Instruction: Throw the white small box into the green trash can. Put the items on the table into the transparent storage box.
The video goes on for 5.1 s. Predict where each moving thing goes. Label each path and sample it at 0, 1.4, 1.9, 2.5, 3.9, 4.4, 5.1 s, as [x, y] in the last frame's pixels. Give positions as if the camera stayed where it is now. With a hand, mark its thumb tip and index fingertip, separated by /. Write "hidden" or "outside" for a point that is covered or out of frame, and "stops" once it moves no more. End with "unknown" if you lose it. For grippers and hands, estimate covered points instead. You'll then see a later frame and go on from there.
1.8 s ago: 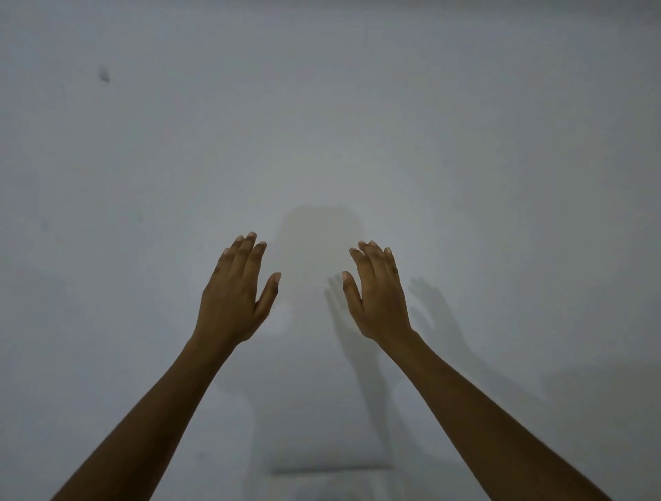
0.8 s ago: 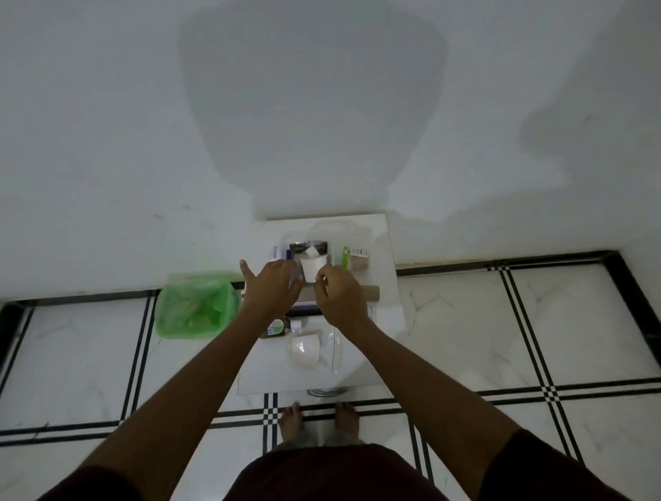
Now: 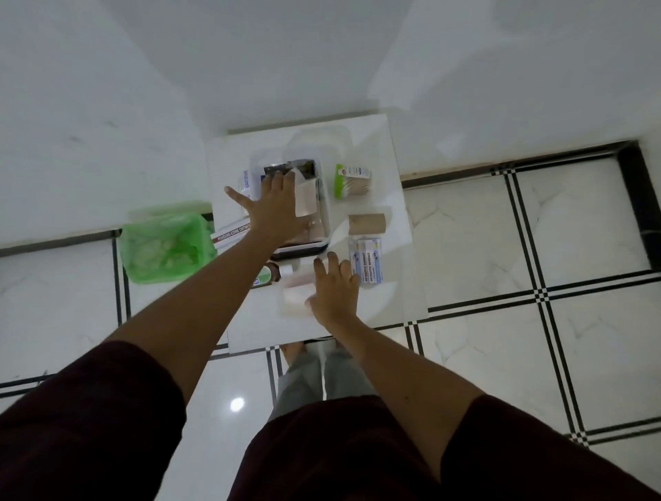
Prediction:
small white square packet: [305, 198] [102, 244] [142, 256] [172, 249] stops
small white square packet: [299, 297] [173, 217] [182, 243] stops
cotton swab jar with green lid: [352, 182] [352, 182] [352, 182] [352, 182] [352, 182] [343, 182] [291, 143]
white sachet with blue print: [246, 183] [246, 183] [246, 183] [246, 183] [246, 183] [251, 203] [278, 203]
left hand: [313, 218]/[289, 175] [51, 266]/[61, 260] [95, 253]/[94, 254] [123, 256]/[128, 255] [255, 189]/[249, 159] [264, 211]/[251, 175] [262, 196]/[259, 209]
right hand: [312, 298]/[319, 263] [144, 230]/[152, 227] [151, 241]/[148, 239] [154, 245]/[158, 243] [341, 161]/[336, 136] [338, 198]/[339, 162] [277, 166]/[280, 117]

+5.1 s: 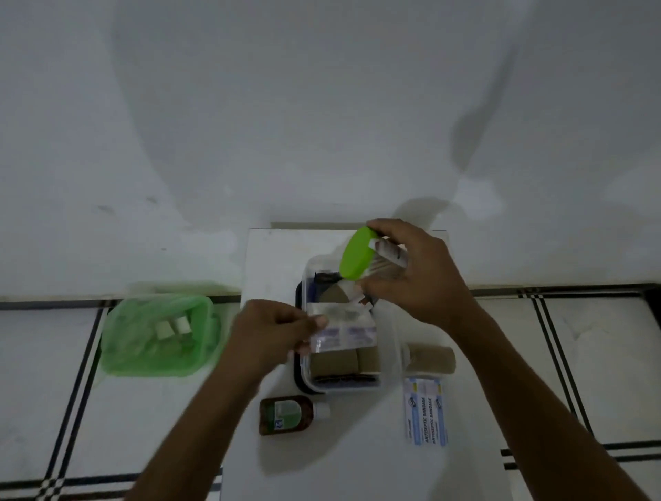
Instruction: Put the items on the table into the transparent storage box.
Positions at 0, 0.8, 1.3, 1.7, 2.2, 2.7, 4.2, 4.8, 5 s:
cotton swab jar with green lid: [372, 257] [340, 281] [347, 286] [356, 293] stops
white sachet with blue print: [342, 327] [352, 329] [348, 342] [348, 342] [348, 342] [348, 342] [348, 342] hidden hidden
brown antiseptic bottle with white cap: [290, 414] [290, 414] [290, 414] [292, 413] [292, 415] [278, 372] [363, 390] stops
tan bandage roll: [429, 358] [429, 358] [429, 358] [429, 358] [422, 356] [424, 320] [367, 342] stops
long white ointment box with red stripe: [269, 343] [269, 343] [269, 343] [269, 343] [269, 343] [269, 343] [279, 350] [318, 311] [331, 321]
blue and white adhesive bandage strips: [426, 411] [426, 411] [426, 411] [426, 411] [426, 411] [426, 411] [423, 420] [431, 395] [436, 394]
left hand: [326, 317]/[318, 333] [337, 317]/[321, 324] [316, 313]/[316, 308] [306, 441]/[301, 398] [290, 442]/[293, 407] [282, 403]/[285, 355] [276, 364]/[271, 338] [333, 296]/[313, 287] [340, 317]/[309, 282]
right hand: [354, 284]/[364, 226] [340, 292]/[333, 249] [352, 289]/[352, 252] [423, 357]/[416, 327] [419, 363]/[412, 340] [408, 334]/[412, 294] [401, 382]/[435, 367] [403, 413]/[445, 393] [409, 425]/[450, 405]

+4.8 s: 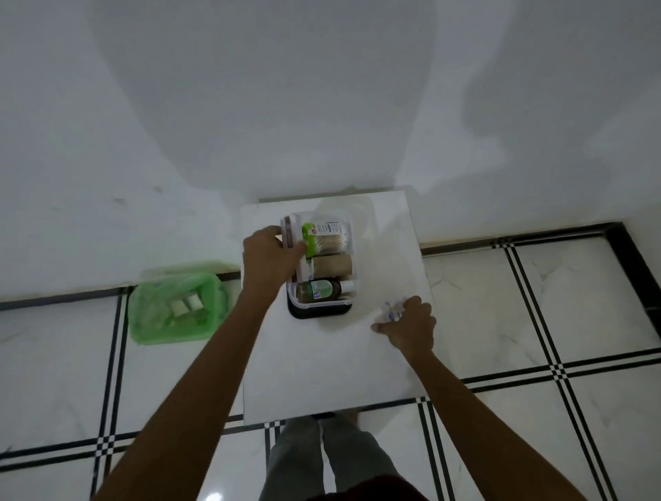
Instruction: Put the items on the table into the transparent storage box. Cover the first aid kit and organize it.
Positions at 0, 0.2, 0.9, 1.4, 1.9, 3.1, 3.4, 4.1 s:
long white ointment box with red stripe: [288, 241] [300, 250] [293, 256] [293, 256] [293, 256] hidden hidden hidden
blue and white adhesive bandage strips: [391, 312] [396, 311] [393, 283] [325, 293] [311, 295] hidden hidden hidden
transparent storage box: [321, 260] [321, 260] [321, 260] [321, 260] [305, 259] [316, 270] stops
black lid with first aid label: [319, 312] [319, 312] [319, 312] [319, 312] [319, 312] [317, 260] stops
left hand: [304, 238]/[290, 236] [312, 256]/[288, 234] [287, 265]/[284, 255] [289, 271]/[290, 273] [270, 273]/[265, 270] [287, 273]/[280, 271] [281, 268]/[280, 270] [291, 265]/[291, 277]
right hand: [371, 326]/[402, 310] [376, 334]/[407, 318] [394, 290]/[393, 302] [337, 273]/[331, 277] [355, 290]/[366, 293] [289, 300]/[293, 293] [348, 264]/[352, 267] [347, 247]/[344, 264]

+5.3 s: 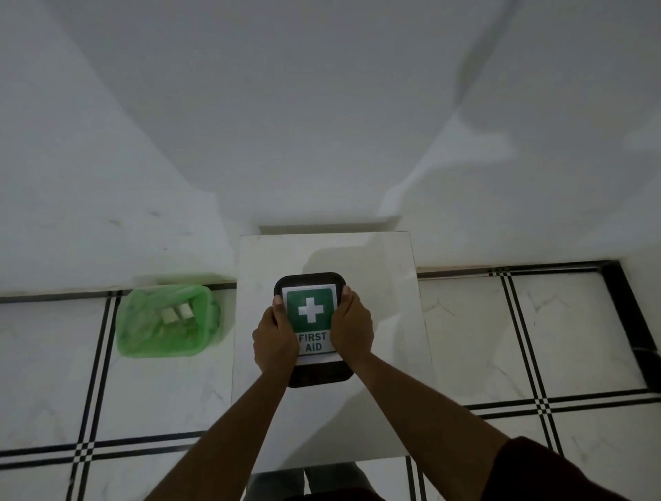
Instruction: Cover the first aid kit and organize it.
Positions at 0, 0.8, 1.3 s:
left hand: [276, 299]/[288, 315] [295, 297]/[279, 270] [307, 332]/[289, 301]
right hand: [350, 289]/[337, 304] [311, 304]/[330, 273] [327, 327]/[340, 297]

